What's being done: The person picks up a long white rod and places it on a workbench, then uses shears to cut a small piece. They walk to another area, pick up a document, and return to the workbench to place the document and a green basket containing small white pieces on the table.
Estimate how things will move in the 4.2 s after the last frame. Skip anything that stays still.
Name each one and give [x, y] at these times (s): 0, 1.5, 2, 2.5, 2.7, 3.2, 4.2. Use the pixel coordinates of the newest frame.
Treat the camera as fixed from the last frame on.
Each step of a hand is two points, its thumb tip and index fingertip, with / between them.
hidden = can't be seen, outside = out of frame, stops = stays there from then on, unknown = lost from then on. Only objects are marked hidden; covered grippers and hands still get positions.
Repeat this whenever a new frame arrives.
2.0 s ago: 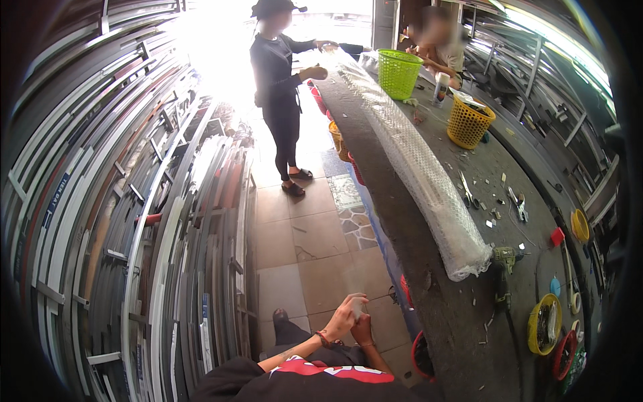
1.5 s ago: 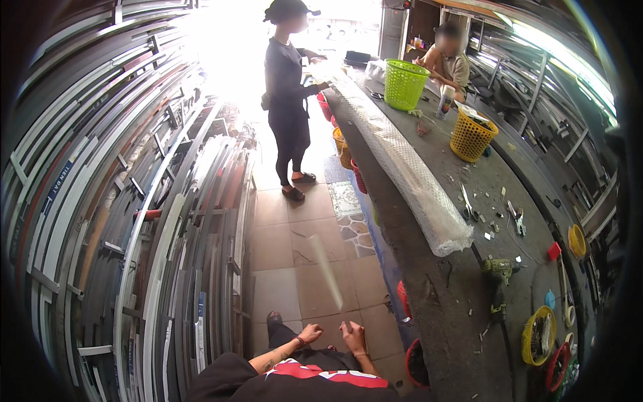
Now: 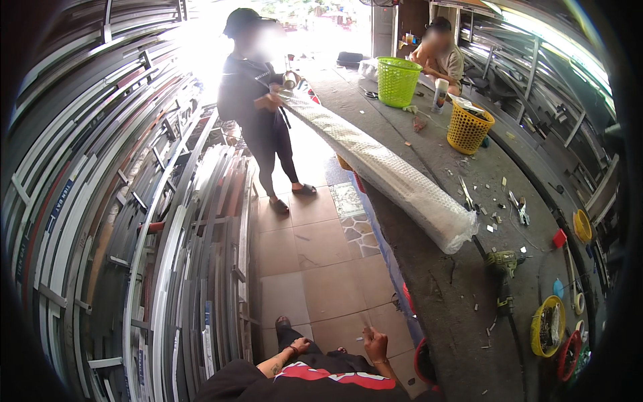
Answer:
long white rod: [367, 324] [374, 325] [359, 323] [377, 324] [337, 332] [408, 303] [383, 326]
right hand: [369, 329]/[368, 329] [384, 323]/[379, 330] [389, 320]/[388, 324] [382, 327]/[377, 331] [377, 331]/[378, 334] [387, 329]/[382, 332] [381, 336]/[375, 338]

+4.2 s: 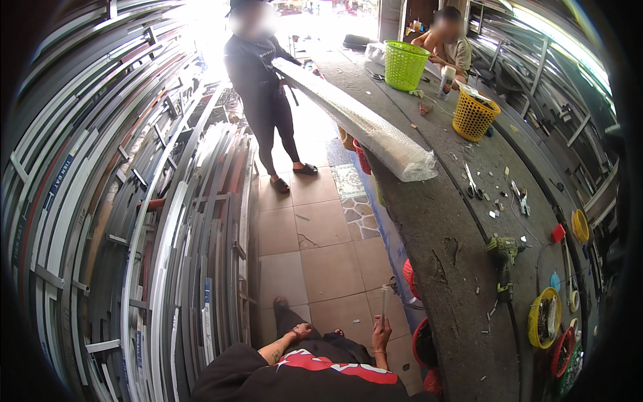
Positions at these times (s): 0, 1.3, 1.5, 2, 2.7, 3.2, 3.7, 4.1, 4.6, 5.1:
long white rod: [384, 307] [380, 293] [372, 299] [349, 316] [338, 326] [397, 300] [414, 320] [428, 334] [325, 367] [365, 313]
left hand: [311, 330]/[311, 329] [316, 334]/[315, 332] [315, 335]/[314, 334] [306, 339]/[306, 338] [282, 345]/[282, 344] [283, 348]/[283, 346] [289, 348]/[289, 346] [289, 350]/[290, 348] [284, 349]/[285, 347] [279, 349]/[279, 347]
right hand: [381, 317]/[375, 319] [371, 312]/[367, 318] [356, 312]/[361, 314] [347, 320]/[349, 318] [339, 339]/[343, 339] [364, 315]/[357, 313] [367, 330]/[368, 325] [389, 333]/[380, 330] [365, 338]/[365, 333] [343, 334]/[339, 335]

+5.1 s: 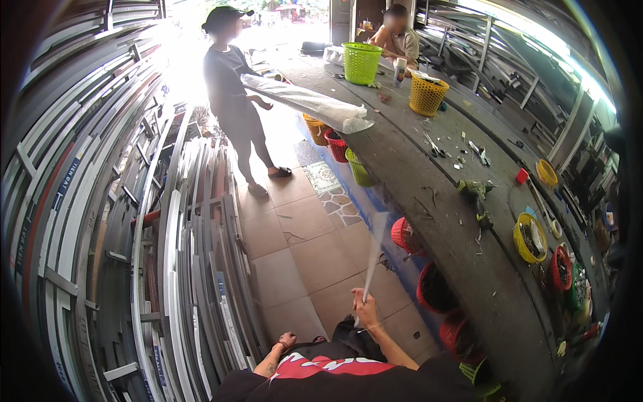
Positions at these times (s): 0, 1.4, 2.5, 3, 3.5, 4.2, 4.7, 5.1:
long white rod: [372, 266] [406, 274] [408, 278] [404, 259] [405, 269] [357, 294] [375, 283] [391, 290]
left hand: [296, 337]/[295, 336] [297, 335]/[296, 334] [299, 339]/[297, 338] [300, 341]/[298, 338] [301, 340]/[298, 337] [365, 325]/[369, 309] [349, 314]/[348, 311] [353, 313]/[350, 314]
right hand: [358, 290]/[354, 294] [377, 289]/[370, 295] [386, 287]/[376, 295] [390, 291]/[383, 295] [393, 289]/[387, 293] [353, 300]/[358, 300] [344, 309]/[348, 307] [356, 307]/[358, 308]

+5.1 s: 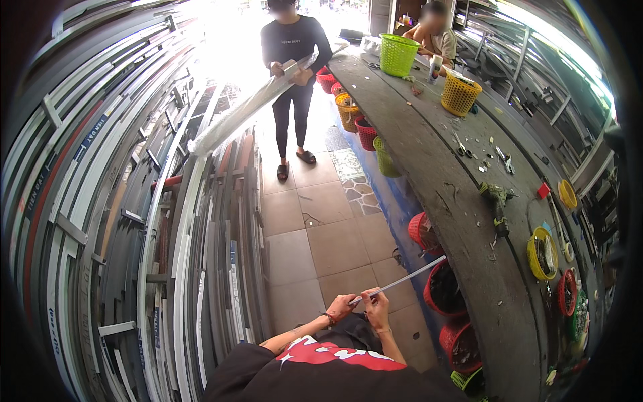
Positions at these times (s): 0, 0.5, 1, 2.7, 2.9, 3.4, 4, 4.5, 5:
long white rod: [400, 281] [412, 268] [410, 277] [384, 239] [381, 234] [374, 223] [351, 233] [427, 234] [497, 210]
left hand: [358, 300]/[356, 300] [377, 294]/[372, 297] [373, 306]/[362, 310] [358, 274]/[352, 281] [359, 271]/[350, 280] [364, 266]/[354, 278] [356, 248]/[346, 262] [381, 261]/[372, 266] [445, 248]/[446, 246]
right hand: [363, 293]/[365, 295] [381, 282]/[378, 284] [380, 288]/[375, 291] [378, 338]/[377, 339] [389, 349]/[386, 352] [377, 348]/[377, 349] [377, 344]/[377, 346] [402, 302]/[398, 300] [494, 218]/[484, 228]

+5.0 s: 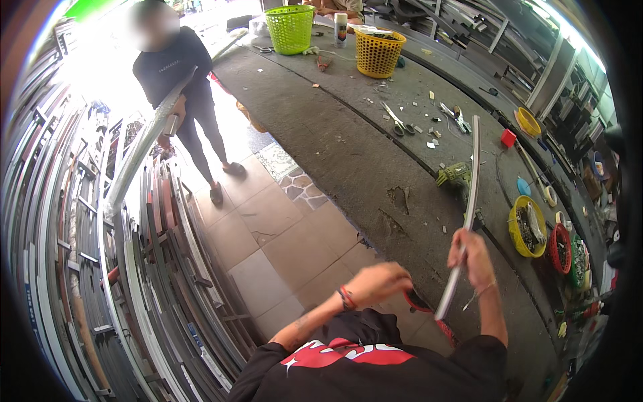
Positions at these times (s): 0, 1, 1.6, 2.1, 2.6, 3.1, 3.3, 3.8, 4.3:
long white rod: [468, 221] [429, 138] stops
black-handled shears: [397, 122] [397, 121] [450, 203] [488, 396] hidden hidden hidden hidden hidden
left hand: [409, 286]/[409, 276] [364, 162]/[363, 155] [373, 156]/[371, 155] [521, 382]/[517, 382] unknown
right hand: [465, 231]/[454, 245] [405, 139]/[410, 127] [431, 225]/[451, 206] [463, 396]/[488, 389] unknown

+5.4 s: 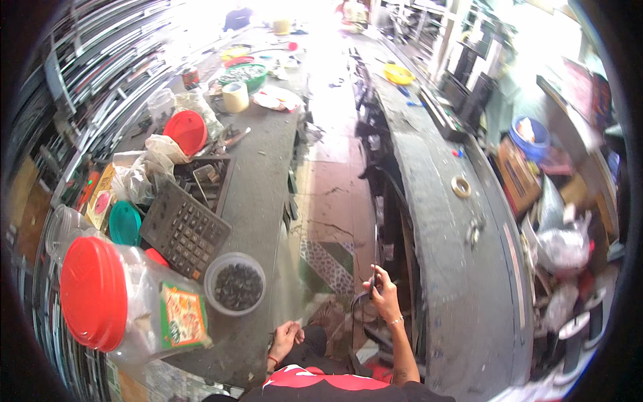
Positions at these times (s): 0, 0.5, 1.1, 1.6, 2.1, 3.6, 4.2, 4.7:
black-handled shears: [375, 276] [331, 214] [345, 111] [346, 83] [352, 86] [327, 48] [308, 39] [316, 48]
shallow yellow basket of white and black pieces: [399, 74] [399, 74] [399, 74] [399, 74] [398, 66] [378, 46] hidden hidden
pink paper document: hidden [388, 80] [388, 80] [388, 80] [388, 80] [382, 30] [317, 34] [294, 56]
left hand: [297, 323]/[301, 333] [323, 225]/[324, 231] [346, 110]/[351, 114] [345, 79]/[346, 82] [353, 84]/[353, 87] [328, 48]/[329, 51] [310, 38]/[313, 41] [320, 45]/[325, 49]
right hand: [372, 284]/[375, 266] [334, 220]/[332, 212] [351, 115]/[349, 111] [389, 77]/[389, 85] [399, 77]/[393, 78] [385, 35]/[391, 35] [321, 30]/[320, 32] [285, 47]/[282, 47]

